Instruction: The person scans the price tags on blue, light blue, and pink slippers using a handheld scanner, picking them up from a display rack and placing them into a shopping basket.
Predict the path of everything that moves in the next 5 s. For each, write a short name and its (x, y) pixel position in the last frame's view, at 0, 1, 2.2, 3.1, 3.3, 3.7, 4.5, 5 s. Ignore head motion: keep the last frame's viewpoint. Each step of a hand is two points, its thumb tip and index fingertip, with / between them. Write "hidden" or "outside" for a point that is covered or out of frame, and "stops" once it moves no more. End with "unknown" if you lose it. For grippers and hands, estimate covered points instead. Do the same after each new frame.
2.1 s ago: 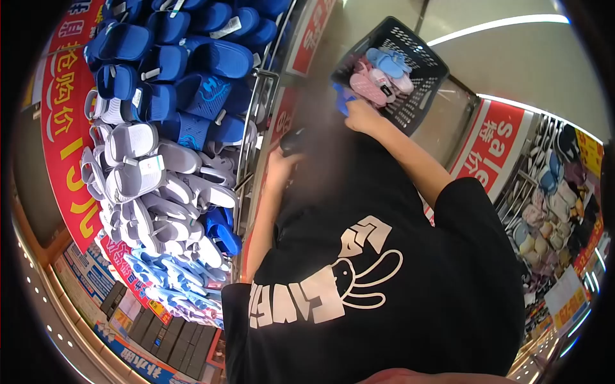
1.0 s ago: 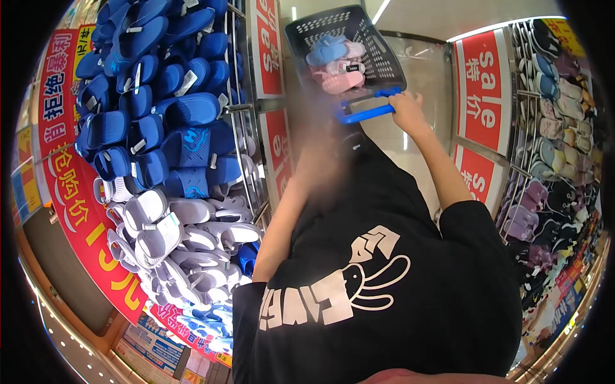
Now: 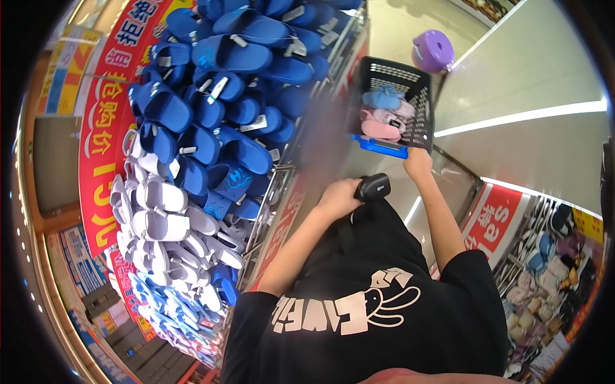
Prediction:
black shopping basket with blue handle: (392, 104) (359, 66) (328, 3) stops
black handheld barcode scanner: (372, 188) (265, 114) (229, 89) (227, 96) (225, 96) (222, 98) (231, 30) (214, 41)
pair of blue slippers with cyan logo: (245, 43) (245, 43) (282, 19) (252, 9) (249, 11) (250, 12) (248, 19) (258, 12)
left hand: (363, 200)/(362, 188) (262, 127)/(265, 120) (237, 94)/(235, 94) (235, 101)/(234, 100) (232, 101)/(232, 100) (230, 102)/(230, 100) (226, 48)/(218, 33) (211, 46)/(207, 40)
right hand: (411, 158)/(409, 155) (360, 84)/(367, 80) (277, 20)/(275, 20) (248, 11)/(248, 19) (243, 13)/(244, 21) (240, 16)/(242, 23) stops

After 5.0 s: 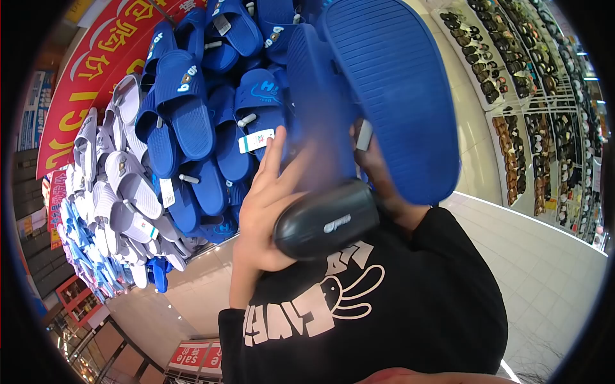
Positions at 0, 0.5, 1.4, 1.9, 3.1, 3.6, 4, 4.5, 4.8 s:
black handheld barcode scanner: (327, 221) (353, 231) (336, 216) (246, 219) (262, 220) (263, 219) (289, 225) (292, 226) (298, 226)
pair of blue slippers with cyan logo: (370, 106) (350, 107) (348, 103) (304, 108) stops
left hand: (320, 232)/(317, 193) (335, 243)/(336, 210) (323, 236)/(326, 197) (259, 244)/(240, 197) (272, 243)/(258, 210) (276, 244)/(262, 212) (294, 245)/(283, 222) stops
right hand: (350, 96)/(346, 100) (342, 95)/(338, 99) (348, 91)/(346, 96) (299, 98)/(312, 106) (361, 165)/(362, 159) (330, 128)/(321, 121) (300, 140)/(290, 115) (318, 119)/(293, 128) (313, 117)/(292, 140)

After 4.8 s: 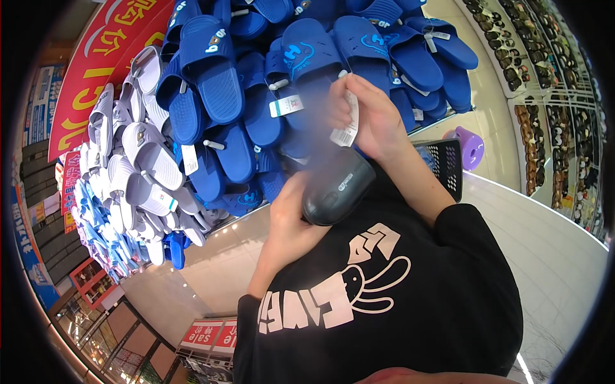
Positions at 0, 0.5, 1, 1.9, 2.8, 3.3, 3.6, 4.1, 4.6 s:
black handheld barcode scanner: (337, 189) (337, 184) (328, 165) (321, 171) (341, 250) (302, 244) (283, 241) (336, 227) (417, 223)
pair of blue slippers with cyan logo: (338, 69) (338, 69) (338, 69) (338, 69) (338, 69) (340, 74) (340, 70) (407, 238) (417, 240)
left hand: (332, 206)/(324, 180) (330, 205)/(323, 176) (323, 188)/(317, 162) (322, 194)/(314, 169) (328, 264)/(335, 246) (302, 265)/(299, 244) (283, 260)/(279, 240) (325, 238)/(335, 224) (411, 238)/(415, 227)
right hand: (359, 73)/(336, 94) (356, 73)/(366, 98) (345, 85)/(344, 110) (376, 110)/(387, 113) (378, 212)/(378, 205) (330, 73)/(355, 56) (341, 61)/(346, 61) (414, 246)/(417, 243) (431, 245)/(430, 244)

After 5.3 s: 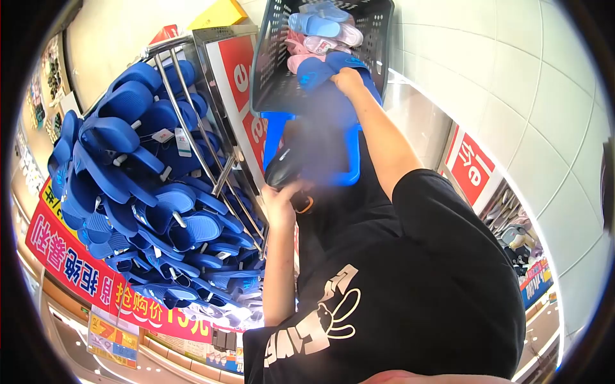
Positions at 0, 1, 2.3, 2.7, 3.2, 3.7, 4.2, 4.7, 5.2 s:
black shopping basket with blue handle: (323, 53) (307, 137) (323, 214) (351, 250) (337, 234) (332, 217) (368, 246) (386, 233) (376, 241)
black handheld barcode scanner: (287, 163) (269, 243) (304, 274) (356, 267) (347, 266) (345, 257) (395, 248) hidden hidden
pair of blue slippers with cyan logo: (338, 84) (327, 111) stops
left hand: (298, 183)/(299, 171) (278, 248)/(279, 242) (313, 278)/(311, 272) (362, 269)/(354, 263) (351, 270)/(349, 263) (353, 261)/(349, 255) (403, 250)/(397, 245) (430, 245)/(430, 240) (422, 252)/(418, 245)
right hand: (328, 77)/(338, 79) (296, 176)/(311, 168) (333, 241)/(327, 234) (370, 266)/(370, 256) (373, 259)/(359, 258) (374, 244)/(369, 241) (414, 251)/(407, 246) (437, 210)/(432, 208) (415, 216)/(411, 213)

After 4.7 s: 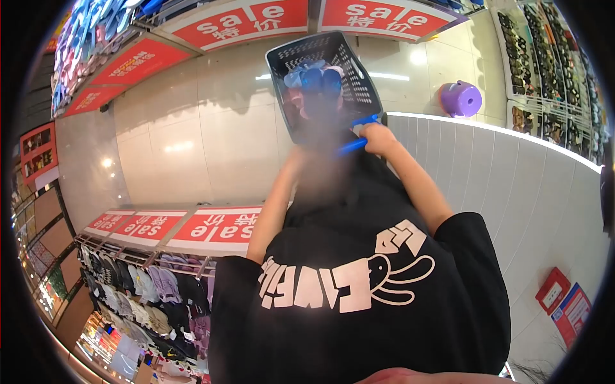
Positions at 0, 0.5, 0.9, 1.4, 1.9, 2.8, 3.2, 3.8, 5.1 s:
black shopping basket with blue handle: (323, 88) (299, 80) (285, 55) (252, 50) (246, 49) (253, 40) stops
black handheld barcode scanner: hidden hidden hidden hidden (303, 41) (280, 97) (273, 100) (299, 97) (300, 81)
pair of blue slippers with cyan logo: (322, 90) (322, 90) (322, 90) (322, 90) (322, 90) (322, 90) (322, 90) (322, 90) (272, 66)
left hand: (318, 153)/(318, 153) (305, 142)/(312, 135) (316, 105)/(316, 99) (298, 76)/(294, 73) (313, 48)/(311, 47) (280, 101)/(281, 98) (274, 103)/(276, 100) (297, 94)/(306, 92) (303, 83)/(310, 79)
right hand: (367, 143)/(363, 139) (368, 113)/(362, 111) (349, 76)/(343, 76) (310, 37)/(306, 40) outside/(301, 1) outside/(315, 1) outside (284, 54)/(285, 55) (246, 45)/(251, 46)

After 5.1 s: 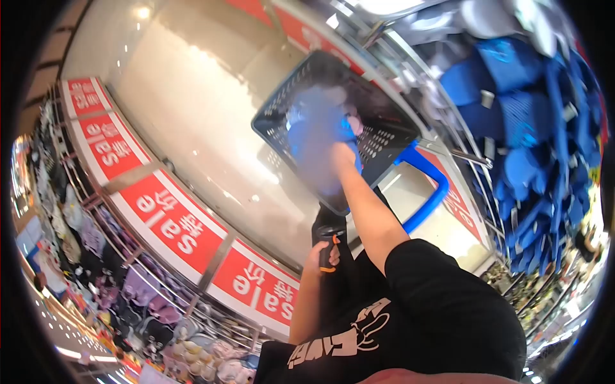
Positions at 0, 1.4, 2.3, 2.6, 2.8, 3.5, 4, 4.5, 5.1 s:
black handheld barcode scanner: (328, 233) (554, 253) (578, 227) (572, 230) (566, 237) (553, 258) (562, 267) (564, 259) (564, 260)
pair of blue slippers with cyan logo: (325, 146) (582, 206) (572, 201) stops
left hand: (327, 242)/(336, 241) (545, 276)/(547, 251) (574, 246)/(570, 231) (566, 252)/(563, 236) (560, 259)/(558, 243) (544, 279)/(546, 263) (553, 288)/(555, 273) (556, 280)/(558, 266) (558, 281)/(558, 267)
right hand: (322, 152)/(326, 151) (585, 204)/(575, 206) (567, 237)/(562, 237) (556, 234)/(551, 234) (548, 234)/(546, 228) (548, 253)/(547, 247) (568, 241)/(566, 232) (575, 235)/(573, 228) (582, 241)/(579, 231)

